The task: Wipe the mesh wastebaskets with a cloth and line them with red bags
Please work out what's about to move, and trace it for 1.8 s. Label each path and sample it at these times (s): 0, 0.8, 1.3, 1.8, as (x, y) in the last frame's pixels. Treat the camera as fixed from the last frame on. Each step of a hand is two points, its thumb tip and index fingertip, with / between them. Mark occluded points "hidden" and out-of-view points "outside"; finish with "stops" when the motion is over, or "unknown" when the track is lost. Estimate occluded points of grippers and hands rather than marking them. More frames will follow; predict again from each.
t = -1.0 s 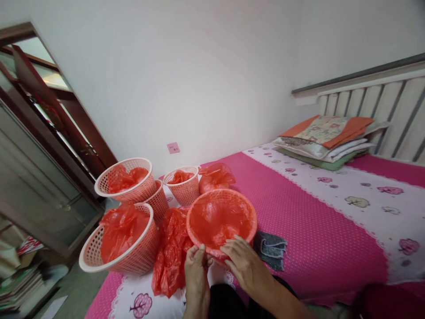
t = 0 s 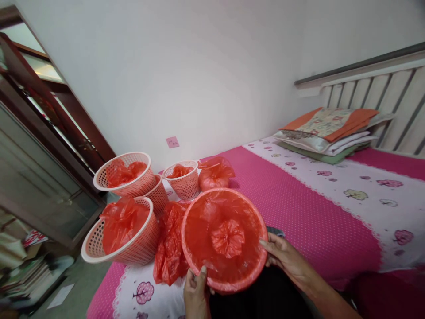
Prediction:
pink mesh wastebasket with red liner over its rim: (224, 239) (216, 249) (218, 246) (218, 246)
left hand: (206, 265)/(203, 265) (197, 278)/(194, 274) (199, 271)/(195, 265) (184, 268)/(176, 268)
right hand: (259, 240)/(260, 245) (249, 256)/(246, 258) (250, 255)/(249, 258) (251, 256)/(249, 260)

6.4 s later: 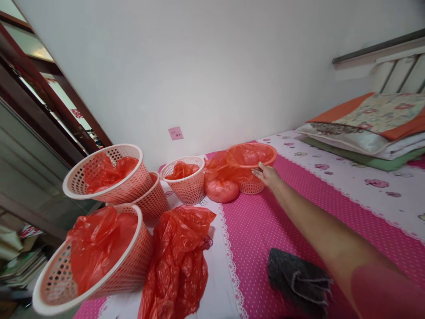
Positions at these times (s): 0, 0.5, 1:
right hand: (258, 163)/(259, 165) (285, 253)/(286, 258) outside

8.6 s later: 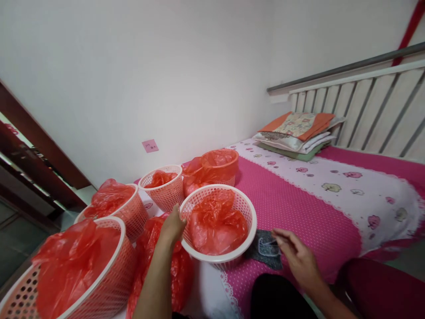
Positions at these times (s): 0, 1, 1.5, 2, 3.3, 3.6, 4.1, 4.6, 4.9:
filled red plastic bag: (216, 224) (218, 220) (220, 220) (219, 219) (214, 217) (215, 218) (217, 210) (218, 216) (216, 216)
left hand: (186, 218)/(185, 207) (205, 209)/(201, 196) (206, 223)/(212, 210) (201, 218)/(207, 211) (174, 191)/(176, 192) (174, 187)/(176, 188) (172, 185)/(170, 185) (205, 190)/(201, 182) (193, 190)/(190, 185)
right hand: (278, 238)/(274, 233) (237, 197)/(232, 199) (247, 190)/(241, 190) (209, 220)/(217, 222) (236, 209)/(234, 214) (230, 197)/(224, 194) (214, 179)/(218, 182) (213, 187)/(208, 181) (242, 202)/(234, 201)

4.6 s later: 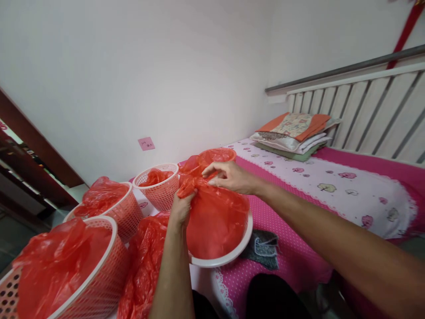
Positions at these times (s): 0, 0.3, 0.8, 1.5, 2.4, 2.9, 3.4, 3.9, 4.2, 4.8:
left hand: (201, 188)/(198, 180) (189, 189)/(186, 183) (184, 193)/(181, 183) (183, 193)/(180, 180) (182, 189)/(178, 177) (184, 191)/(180, 176) (214, 194)/(206, 177) (196, 182)/(195, 183) (196, 183)/(196, 182) (213, 188)/(209, 185)
right hand: (210, 185)/(204, 179) (239, 201)/(231, 200) (237, 187)/(230, 176) (241, 191)/(238, 187) (221, 181)/(220, 184) (218, 178)/(214, 178) (211, 178)/(208, 183) (230, 187)/(234, 183) (232, 171)/(234, 170) (210, 180)/(209, 174)

